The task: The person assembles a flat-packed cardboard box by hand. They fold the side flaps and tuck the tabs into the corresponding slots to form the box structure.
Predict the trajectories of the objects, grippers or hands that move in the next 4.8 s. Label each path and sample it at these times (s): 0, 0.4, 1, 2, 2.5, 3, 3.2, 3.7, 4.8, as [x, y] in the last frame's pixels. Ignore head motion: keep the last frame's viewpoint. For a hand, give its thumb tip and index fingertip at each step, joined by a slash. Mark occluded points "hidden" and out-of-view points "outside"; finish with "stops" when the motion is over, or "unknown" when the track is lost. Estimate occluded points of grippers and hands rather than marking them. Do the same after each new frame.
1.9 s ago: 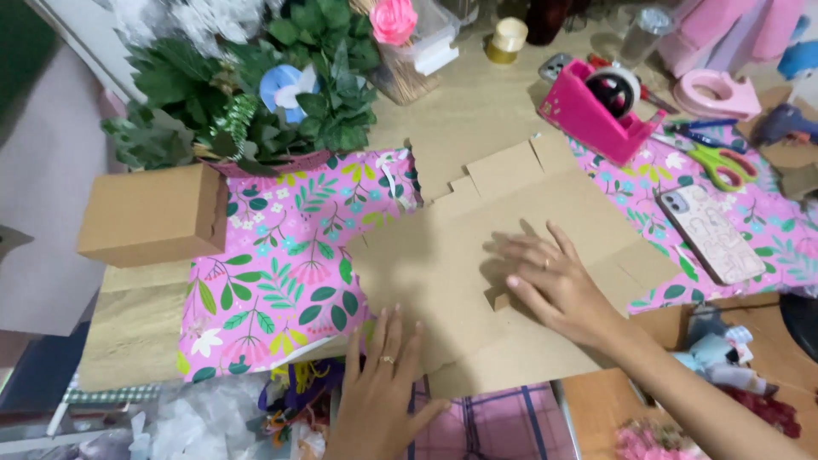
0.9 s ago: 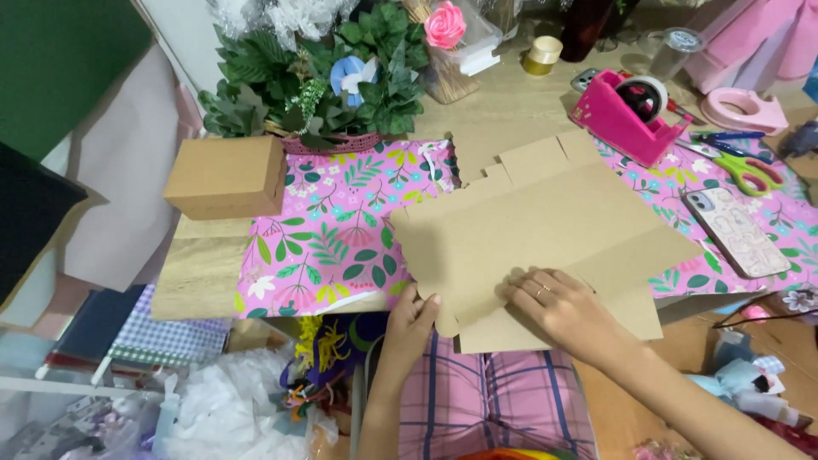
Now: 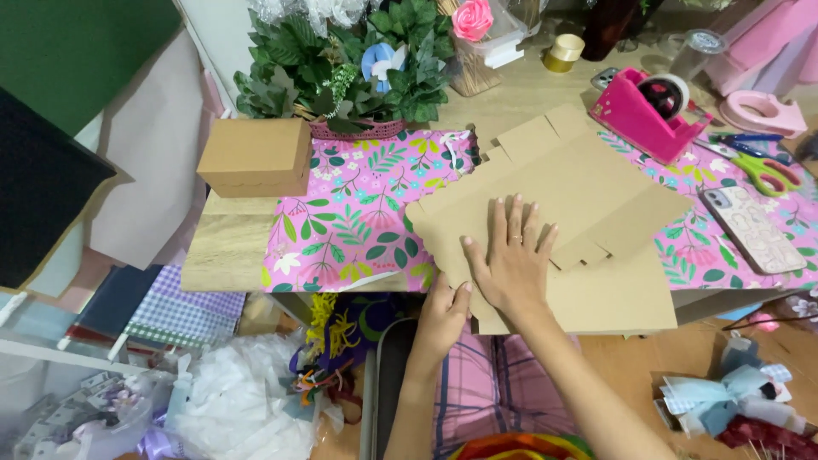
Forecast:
brown cardboard box blank with scalloped lid: [543, 207] [542, 205] [545, 202] [539, 202] [539, 201] [541, 217] [540, 235] [549, 235] [536, 244]
left hand: [467, 279]/[465, 267] [464, 279]/[466, 275] [466, 274]/[468, 268] [470, 275]/[471, 259] [465, 278]/[473, 264] [490, 331]/[494, 324] [462, 327]/[470, 322] [443, 307]/[433, 290] [452, 328]/[467, 316]
right hand: [465, 235]/[497, 200] [462, 234]/[494, 200] [468, 222]/[489, 200] [489, 300]/[486, 291] [475, 288]/[489, 278] [518, 338]/[505, 317] [554, 349]/[540, 337] [574, 364]/[567, 366] [579, 374]/[577, 372]

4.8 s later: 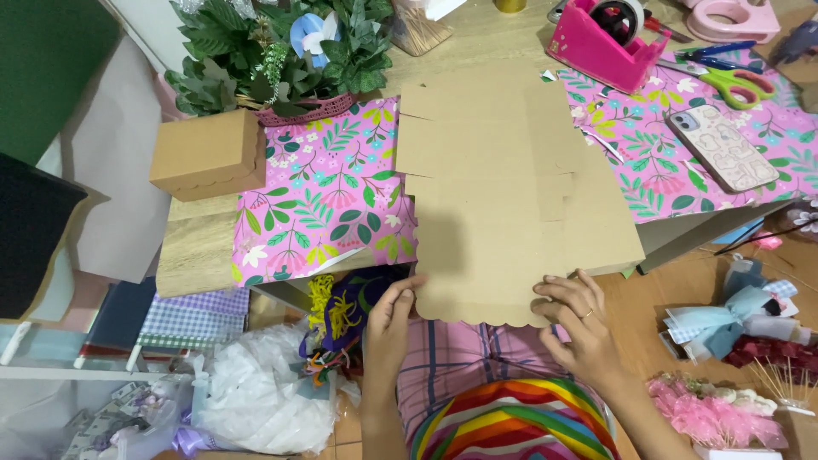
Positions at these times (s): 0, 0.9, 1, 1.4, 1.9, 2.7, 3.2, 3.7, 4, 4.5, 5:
brown cardboard box blank with scalloped lid: [483, 198] [485, 169] [492, 162] [506, 148] [510, 149] [492, 148] [493, 146] stops
left hand: [409, 292]/[426, 279] [442, 267]/[443, 269] [446, 252]/[441, 256] [460, 236]/[436, 223] [462, 238]/[453, 233] [471, 237]/[459, 241] [469, 231]/[451, 219] [478, 225]/[453, 228] [479, 223]/[452, 215] [471, 227]/[454, 215] [459, 240]/[465, 221]
right hand: [541, 318]/[537, 316] [560, 277]/[554, 275] [553, 265]/[549, 263] [550, 245]/[543, 247] [546, 250]/[540, 243] [551, 240]/[547, 238] [535, 233]/[555, 224] [531, 221]/[544, 212] [498, 229]/[537, 196] [532, 229]/[583, 179] [559, 238]/[557, 225]

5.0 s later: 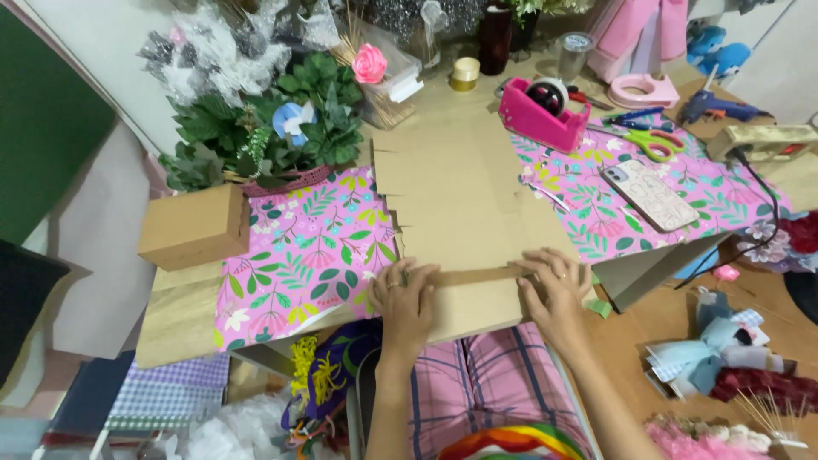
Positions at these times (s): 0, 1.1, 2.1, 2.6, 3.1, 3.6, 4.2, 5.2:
brown cardboard box blank with scalloped lid: [450, 198] [451, 185] [444, 178] [444, 165] [445, 163] [444, 163] [443, 170] [444, 176]
left hand: [430, 288]/[435, 270] [482, 261]/[481, 262] [487, 246]/[491, 250] [477, 227]/[482, 234] [481, 224]/[487, 231] [480, 225]/[487, 231] [485, 235]/[488, 239] [479, 241]/[480, 240]
right hand: [520, 280]/[517, 269] [499, 274]/[494, 263] [505, 255]/[511, 264] [499, 246]/[506, 252] [499, 241]/[505, 252] [496, 239]/[501, 251] [500, 249]/[504, 259] [493, 257]/[505, 262]

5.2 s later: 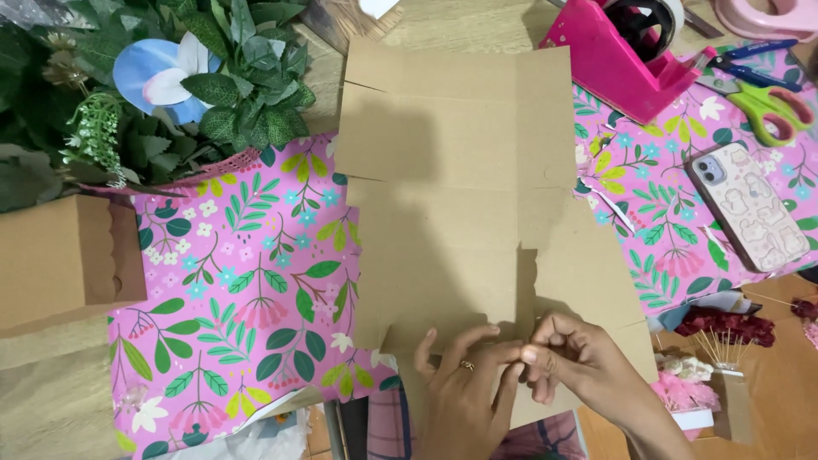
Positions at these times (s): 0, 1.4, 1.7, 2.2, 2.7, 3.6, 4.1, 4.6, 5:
brown cardboard box blank with scalloped lid: [454, 204] [524, 250] [459, 328] [419, 347] [409, 317] stops
left hand: [514, 364]/[513, 358] [371, 431]/[394, 403] [418, 450]/[448, 415] [557, 334]/[556, 340] [604, 292]/[596, 289] [597, 297]/[594, 298] [600, 297]/[593, 300] [602, 300]/[598, 306] [603, 299]/[599, 309]
right hand: [523, 355]/[539, 360] [726, 229]/[702, 214] [610, 219]/[582, 213] [643, 234]/[618, 229] [613, 343]/[593, 338] [602, 309]/[596, 313] [606, 308]/[598, 310] [606, 309]/[602, 320] [605, 310]/[597, 315]

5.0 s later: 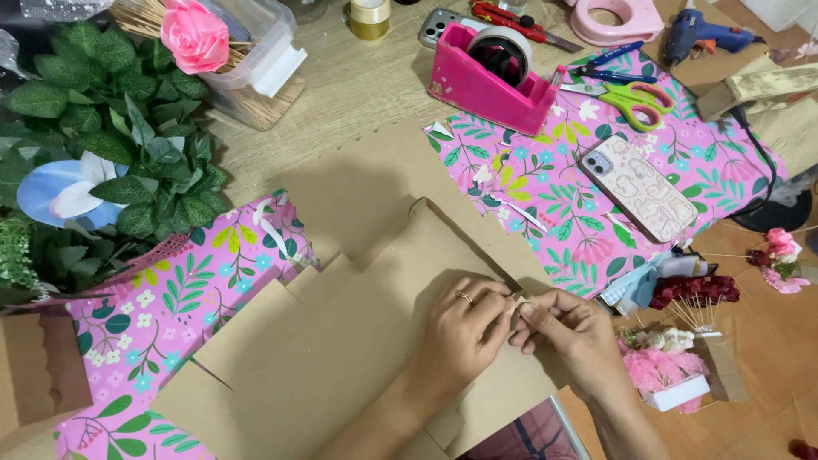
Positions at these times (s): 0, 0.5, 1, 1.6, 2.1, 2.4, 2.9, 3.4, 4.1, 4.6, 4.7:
brown cardboard box blank with scalloped lid: [345, 355] [345, 357] [343, 354] [348, 358] [373, 363] [411, 331] [425, 330] [429, 332] [428, 327] [439, 324] [436, 323]
left hand: [506, 302]/[505, 312] [504, 306]/[507, 310] [477, 310]/[505, 301] [475, 303]/[493, 280] [415, 308]/[437, 288] [458, 381]/[467, 327] [500, 368]/[466, 294] [490, 361]/[465, 298] [365, 310]/[359, 293] [402, 319]/[398, 304] [399, 317]/[388, 299]
right hand: [524, 309]/[520, 315] [519, 307]/[517, 316] [523, 308]/[519, 313] [515, 296]/[532, 285] [518, 264]/[528, 287] [522, 231]/[529, 190] [537, 257]/[544, 277] [507, 287]/[516, 294] [454, 310]/[467, 272] [476, 296]/[480, 269] [497, 288]/[494, 282]

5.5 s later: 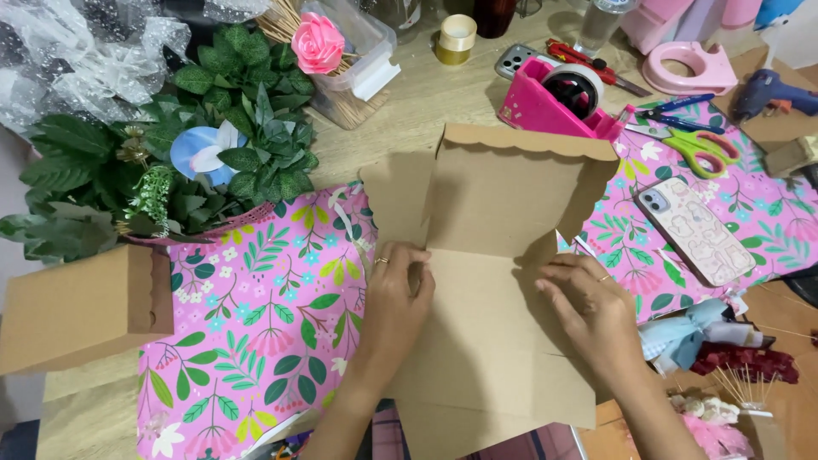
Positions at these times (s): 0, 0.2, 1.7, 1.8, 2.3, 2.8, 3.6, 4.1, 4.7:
brown cardboard box blank with scalloped lid: [492, 287] [482, 286] [459, 281] [456, 285] [457, 292] [443, 319] [454, 288] [454, 281] [454, 291]
left hand: [423, 271]/[425, 259] [418, 259]/[420, 247] [527, 269]/[521, 273] [529, 270]/[523, 276] [532, 274]/[529, 281] [513, 288]/[515, 283] [526, 282]/[531, 252] [527, 283]/[534, 242] [529, 289]/[537, 268]
right hand: [542, 286]/[542, 276] [536, 284]/[533, 274] [582, 310]/[563, 287] [601, 303]/[592, 281] [576, 295]/[579, 259] [551, 283]/[563, 239] [553, 285]/[560, 250] [554, 276]/[567, 253] [553, 279]/[571, 259]

